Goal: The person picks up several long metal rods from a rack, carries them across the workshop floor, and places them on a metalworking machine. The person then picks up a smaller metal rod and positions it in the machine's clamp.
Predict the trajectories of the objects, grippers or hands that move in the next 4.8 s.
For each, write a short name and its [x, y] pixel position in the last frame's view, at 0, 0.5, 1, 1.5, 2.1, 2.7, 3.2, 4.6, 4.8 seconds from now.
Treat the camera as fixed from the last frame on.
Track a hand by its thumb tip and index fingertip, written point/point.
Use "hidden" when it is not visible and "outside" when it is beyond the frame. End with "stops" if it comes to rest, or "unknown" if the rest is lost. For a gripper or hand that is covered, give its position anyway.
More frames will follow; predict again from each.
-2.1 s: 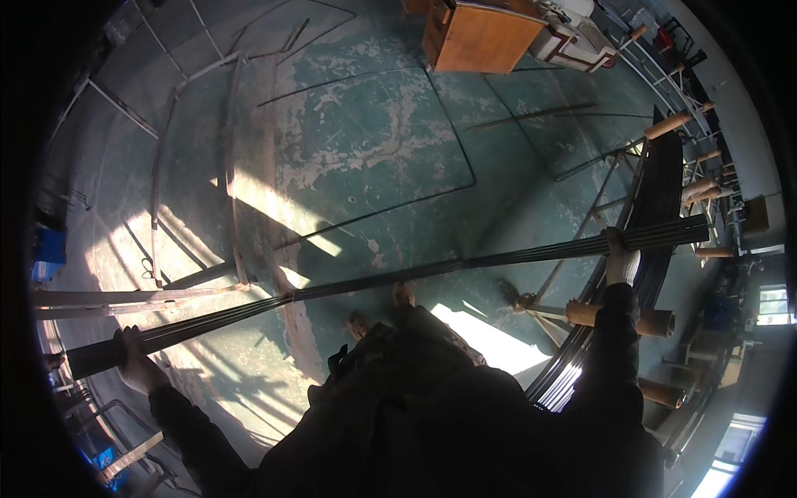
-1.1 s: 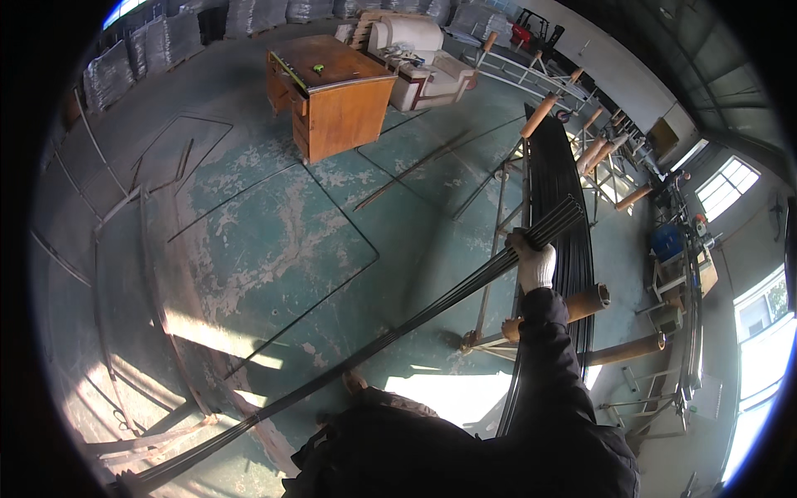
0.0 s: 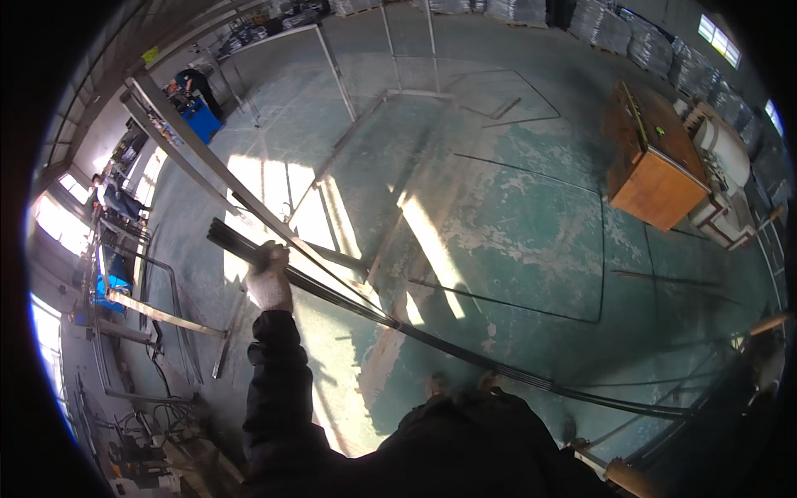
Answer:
bundle of bent black metal rods: [473, 359] [487, 353] [499, 352] [500, 357] [497, 361] [495, 363] [457, 349] [549, 379] [510, 364]
single bent black metal rod: hidden [481, 360] [499, 329] [540, 291] [583, 304] [542, 354] [460, 346] [552, 375] [509, 354]
left hand: [277, 251]/[274, 244] [264, 265]/[261, 259] [255, 275]/[255, 271] [264, 270]/[263, 267] [258, 280]/[258, 275] [270, 276]/[270, 272] [286, 270]/[283, 264] [277, 252]/[275, 240] [279, 253]/[275, 241]
right hand: [763, 349]/[760, 350] [758, 253]/[748, 250] unknown

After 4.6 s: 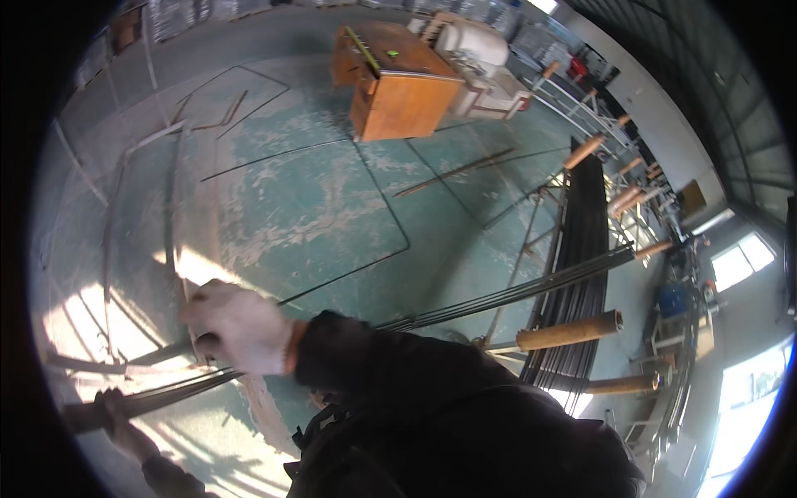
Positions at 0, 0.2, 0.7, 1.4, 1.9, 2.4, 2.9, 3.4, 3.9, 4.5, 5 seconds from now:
bundle of bent black metal rods: [392, 327] [350, 339] [399, 323] [389, 322] [380, 324] [386, 322] [395, 324] [405, 328] [313, 365] [311, 356] [309, 352]
single bent black metal rod: [392, 322] [343, 333] hidden hidden hidden hidden hidden hidden hidden hidden hidden
left hand: [111, 399]/[103, 389] [113, 399]/[104, 390] [113, 372]/[104, 365] [107, 398]/[100, 390] [103, 401]/[92, 394] [99, 394]/[88, 388] [88, 386]/[90, 381] [82, 381]/[81, 371] [93, 383]/[83, 380] [98, 391]/[89, 387] [115, 386]/[110, 385]
right hand: [188, 357]/[170, 328] [495, 237]/[513, 211] [567, 259]/[576, 262] [555, 266]/[557, 263] [549, 266]/[550, 264] [548, 277]/[549, 253] [546, 266]/[548, 261] [553, 255]/[554, 253] [561, 248]/[559, 243] [555, 251]/[551, 251] [545, 254]/[543, 255]

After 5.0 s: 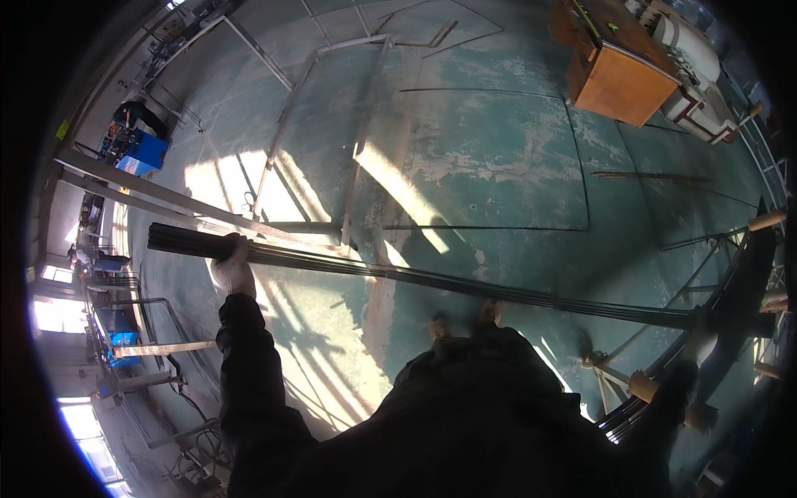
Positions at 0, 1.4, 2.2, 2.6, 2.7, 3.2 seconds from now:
bundle of bent black metal rods: [461, 285] [503, 295] [526, 276] [521, 269] [520, 267] [527, 262]

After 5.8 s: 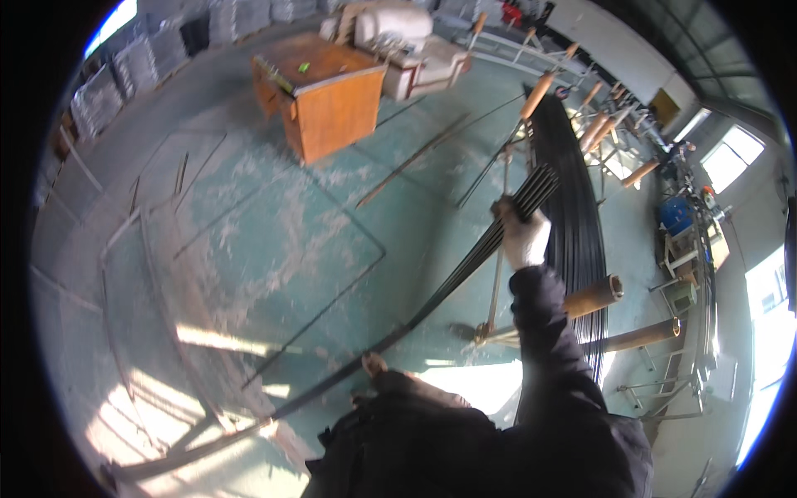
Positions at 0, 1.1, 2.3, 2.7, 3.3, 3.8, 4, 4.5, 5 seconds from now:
bundle of bent black metal rods: [346, 371] [331, 372] [363, 354] [352, 375] [286, 448] [298, 440] [292, 447] [286, 458] [285, 458]
right hand: [506, 204]/[502, 203] [514, 210]/[510, 208] [515, 215]/[510, 215] [517, 220]/[515, 224] [523, 212]/[529, 202] [521, 214]/[514, 208] stops

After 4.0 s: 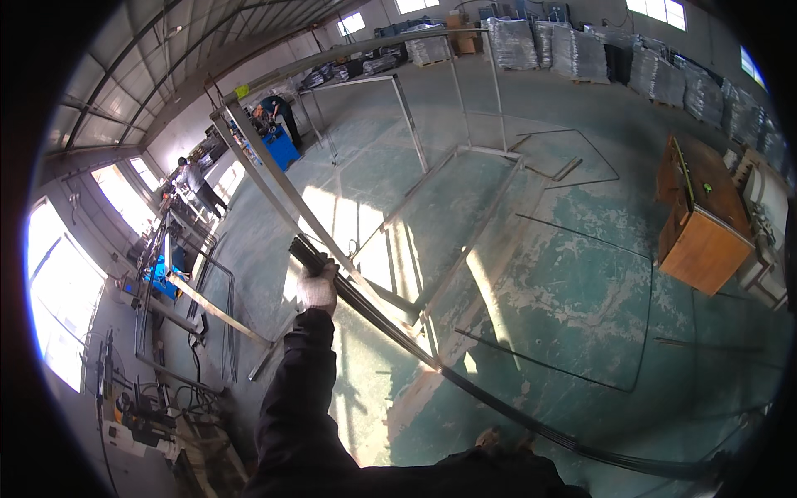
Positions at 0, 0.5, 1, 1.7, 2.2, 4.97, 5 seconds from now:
bundle of bent black metal rods: [506, 411] [500, 411] [499, 410] [501, 408] [516, 399] [582, 434] [597, 439]

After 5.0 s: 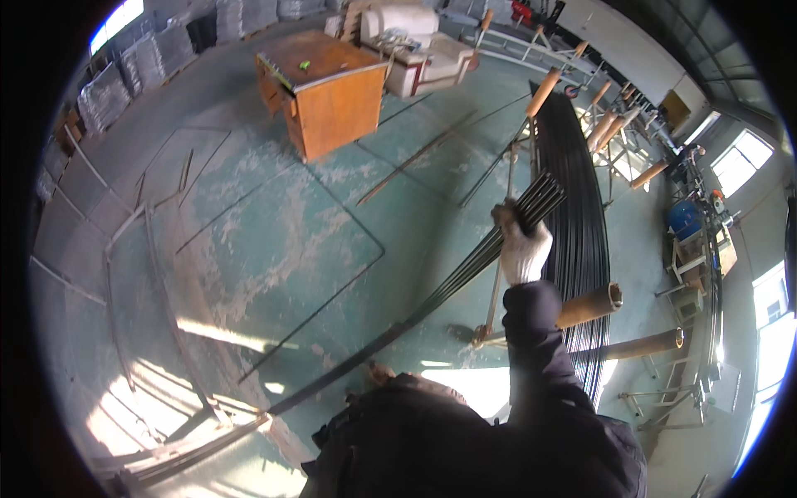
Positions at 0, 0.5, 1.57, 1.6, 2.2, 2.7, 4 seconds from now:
bundle of bent black metal rods: [341, 370] [332, 367] [300, 307] [296, 300] [248, 184] [227, 112] [154, 65]
right hand: [508, 214]/[506, 204] [511, 209]/[511, 202] [492, 143]/[488, 142] [490, 139]/[487, 137] [524, 145]/[519, 145] [491, 95]/[483, 99] [248, 11]/[249, 14]

